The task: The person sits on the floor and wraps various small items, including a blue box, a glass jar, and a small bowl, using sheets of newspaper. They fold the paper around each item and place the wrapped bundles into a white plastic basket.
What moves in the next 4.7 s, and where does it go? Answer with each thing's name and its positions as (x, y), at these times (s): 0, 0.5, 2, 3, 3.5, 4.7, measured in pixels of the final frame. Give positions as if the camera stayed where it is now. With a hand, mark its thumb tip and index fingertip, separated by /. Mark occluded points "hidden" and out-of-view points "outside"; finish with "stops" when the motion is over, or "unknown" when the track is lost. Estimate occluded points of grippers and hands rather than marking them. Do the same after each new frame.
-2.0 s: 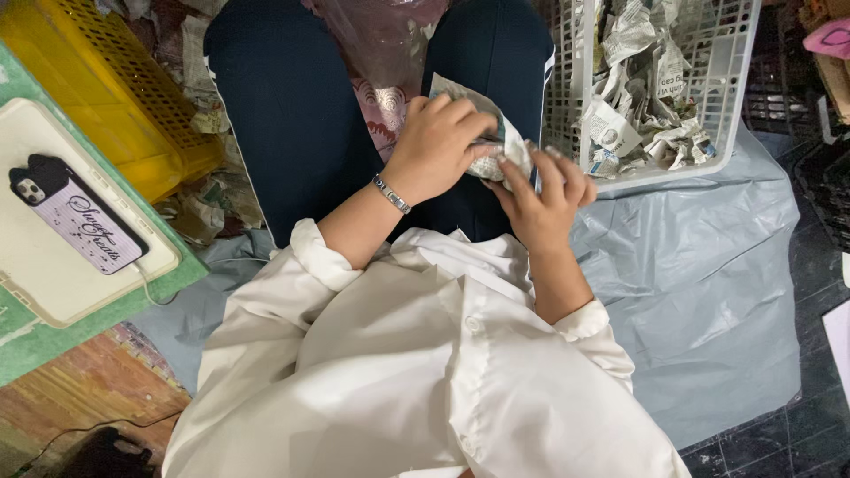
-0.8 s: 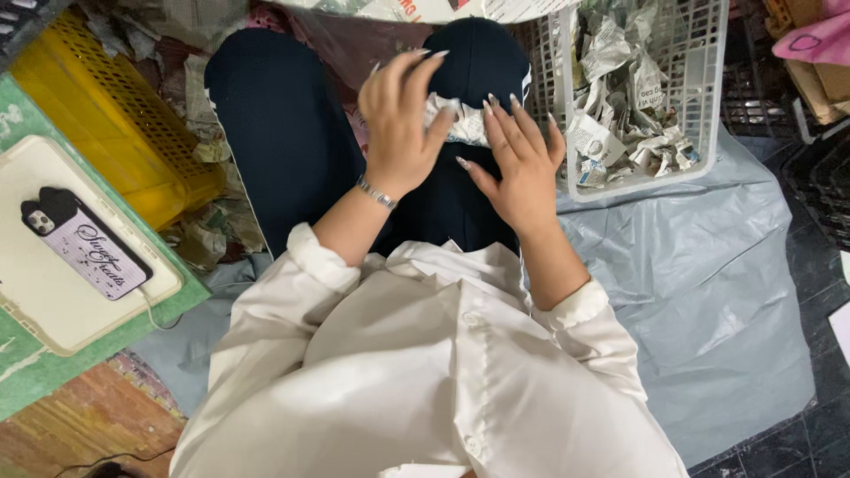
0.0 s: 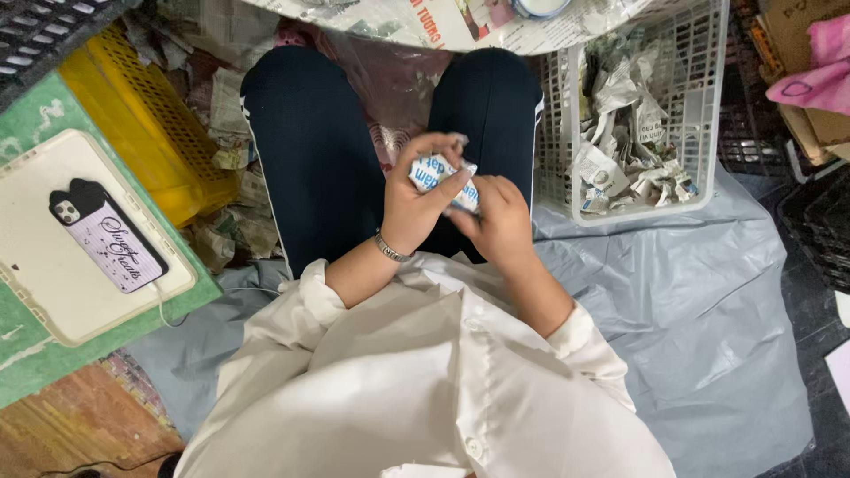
small newspaper-wrapped bundle: (445, 181) (461, 217) (474, 198) (466, 204) (461, 208) outside
left hand: (466, 175)/(453, 140) (474, 207)/(471, 206) (483, 208)/(473, 184) (466, 210)/(471, 193) (463, 199)/(462, 202) outside
right hand: (446, 213)/(465, 180) (438, 256)/(446, 232) (449, 225)/(450, 213) (438, 231)/(445, 207) (441, 238)/(445, 230) outside

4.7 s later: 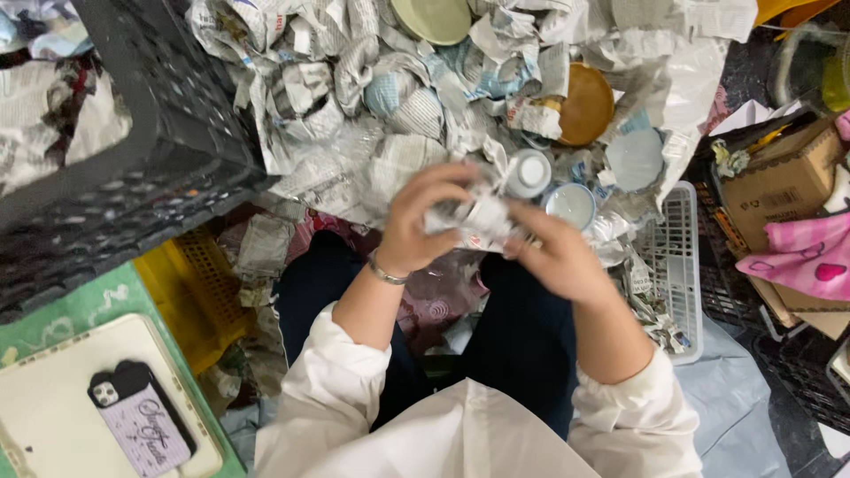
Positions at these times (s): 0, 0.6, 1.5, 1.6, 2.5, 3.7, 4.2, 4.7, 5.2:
small newspaper-wrapped bundle: (478, 216) (487, 153) stops
large crumpled newspaper sheet: hidden hidden hidden hidden hidden (617, 4) (617, 4) outside (524, 17)
left hand: (475, 228)/(468, 202) (380, 138)/(390, 126) (428, 129)/(426, 122) (426, 124)/(424, 117) (405, 110)/(413, 92) (396, 107)/(408, 96) (396, 109)/(409, 100) (392, 106)/(406, 94) (383, 113)/(402, 97)
right hand: (513, 245)/(507, 206) (529, 134)/(505, 113) (510, 104)/(515, 89) (512, 105)/(522, 92) (522, 90)/(528, 67) (493, 93)/(499, 81) (538, 59)/(557, 28) outside (551, 104)/(556, 97)

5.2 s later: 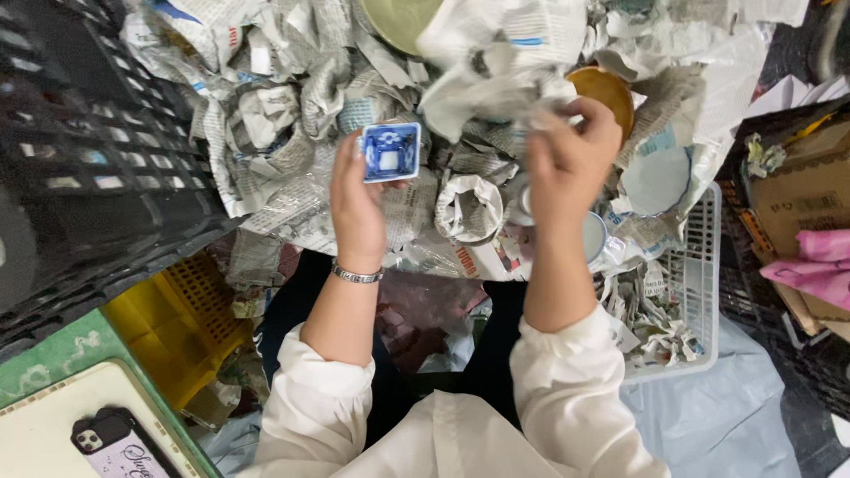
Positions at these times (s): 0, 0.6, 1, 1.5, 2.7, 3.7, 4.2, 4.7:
small square blue and white bowl: (390, 151) (381, 144) (375, 143) (375, 146) (349, 156) (356, 148) (336, 146) (391, 172)
torn newspaper strip: hidden hidden hidden hidden hidden (631, 93) (634, 111) (511, 112)
large crumpled newspaper sheet: (505, 53) (568, 69) (604, 77) (573, 122) (537, 104) (429, 81) stops
left hand: (355, 153)/(376, 130) (350, 142)/(374, 133) (342, 144)/(364, 128) (342, 145)/(366, 129) (319, 155)/(342, 123) (322, 151)/(341, 125) (299, 154)/(326, 128) (348, 164)/(389, 140)
right hand: (542, 133)/(548, 125) (547, 104)/(646, 68) (602, 146)/(702, 97) (606, 148)/(640, 117) (609, 138)/(616, 121) (659, 114)/(682, 95) (651, 125)/(650, 122) (511, 146)/(501, 111)

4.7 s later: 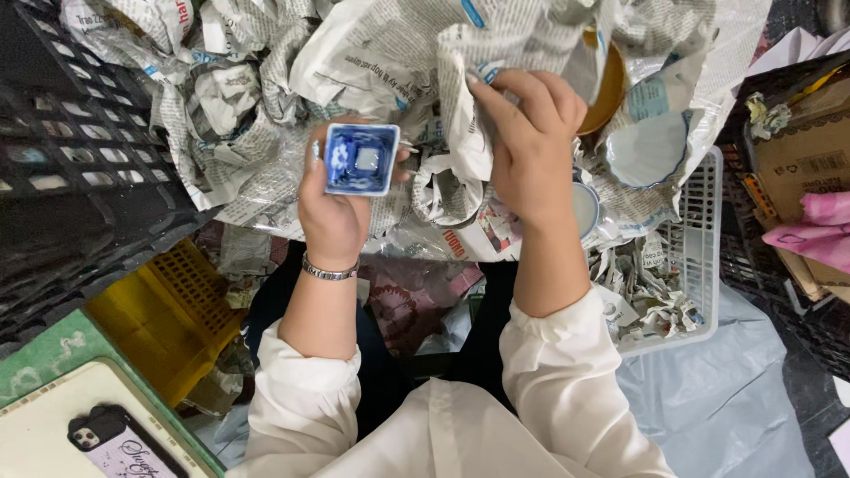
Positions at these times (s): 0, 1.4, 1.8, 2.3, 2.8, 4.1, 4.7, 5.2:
small square blue and white bowl: (360, 159) (365, 153) (364, 150) (354, 173) (346, 155) (224, 140) (253, 145) (449, 375)
torn newspaper strip: (489, 86) (515, 88) (655, 74) (453, 107) (426, 114) (322, 98) (338, 108) (458, 340)
left hand: (311, 153)/(357, 123) (322, 149)/(354, 116) (322, 142)/(357, 115) (306, 161)/(358, 139) (307, 150)/(352, 125) (189, 164)/(217, 110) (217, 161)/(248, 117) (406, 367)/(450, 343)
right hand: (491, 124)/(478, 86) (525, 110)/(523, 96) (699, 120)/(691, 67) (432, 160)/(426, 143) (454, 160)/(496, 57) (659, 78)/(687, 58) (690, 138)/(764, 123) (532, 350)/(463, 310)

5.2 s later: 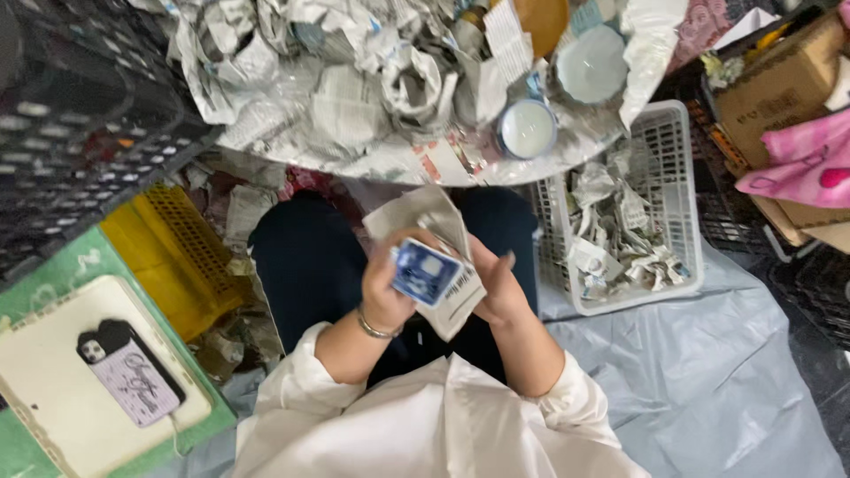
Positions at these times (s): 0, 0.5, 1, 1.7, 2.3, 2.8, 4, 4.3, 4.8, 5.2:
small square blue and white bowl: (425, 272) (460, 317) (459, 252) (495, 354) (505, 301) (500, 295) (490, 300) (486, 293) hidden hidden
torn newspaper strip: (436, 246) (498, 348) (482, 311) (485, 253) (504, 260) (506, 258) (490, 302) (493, 298) (491, 297) (500, 294)
left hand: (384, 258)/(428, 247) (446, 297)/(484, 312) (430, 241)/(448, 233) (483, 335)/(499, 327) (496, 296)/(501, 279) (486, 292)/(491, 276) (484, 313)/(493, 273) (477, 334)/(477, 289) (470, 300)/(467, 289) (491, 299)/(482, 291)
right hand: (505, 255)/(444, 228) (534, 347)/(500, 269) (500, 334)/(495, 325) (513, 285)/(502, 293) (505, 321)/(506, 292) (513, 259)/(512, 245) (494, 314)/(504, 296) (496, 307)/(511, 276) (508, 290)/(507, 274) (522, 277)/(514, 268)

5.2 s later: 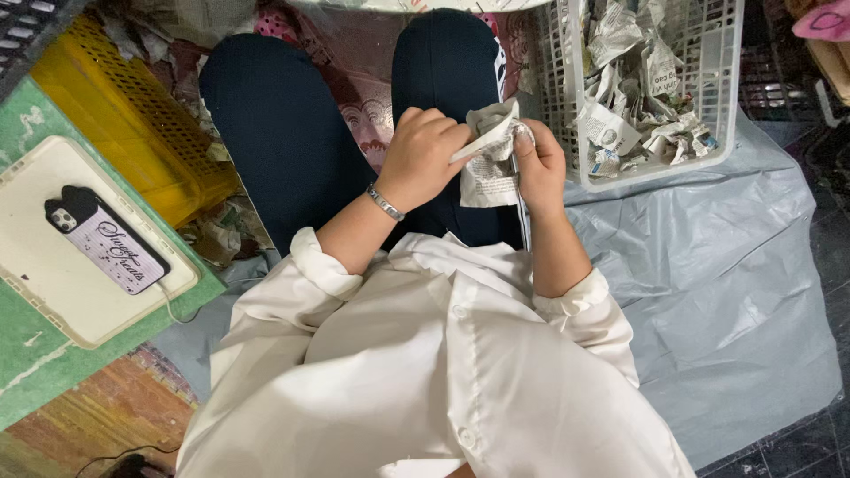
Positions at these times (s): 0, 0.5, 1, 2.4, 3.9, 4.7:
torn newspaper strip: (489, 154) (487, 150) (477, 168) (471, 148) (471, 165) (464, 163)
left hand: (475, 155)/(463, 145) (482, 171)/(477, 136) (486, 160)/(478, 114) (458, 177)/(463, 160) (477, 173)/(498, 153) (458, 154)/(480, 148)
right hand: (518, 136)/(510, 126) (527, 133)/(516, 122) (516, 132)/(503, 119) (478, 158)/(502, 108) (496, 141)/(502, 116) (487, 152)/(502, 97)

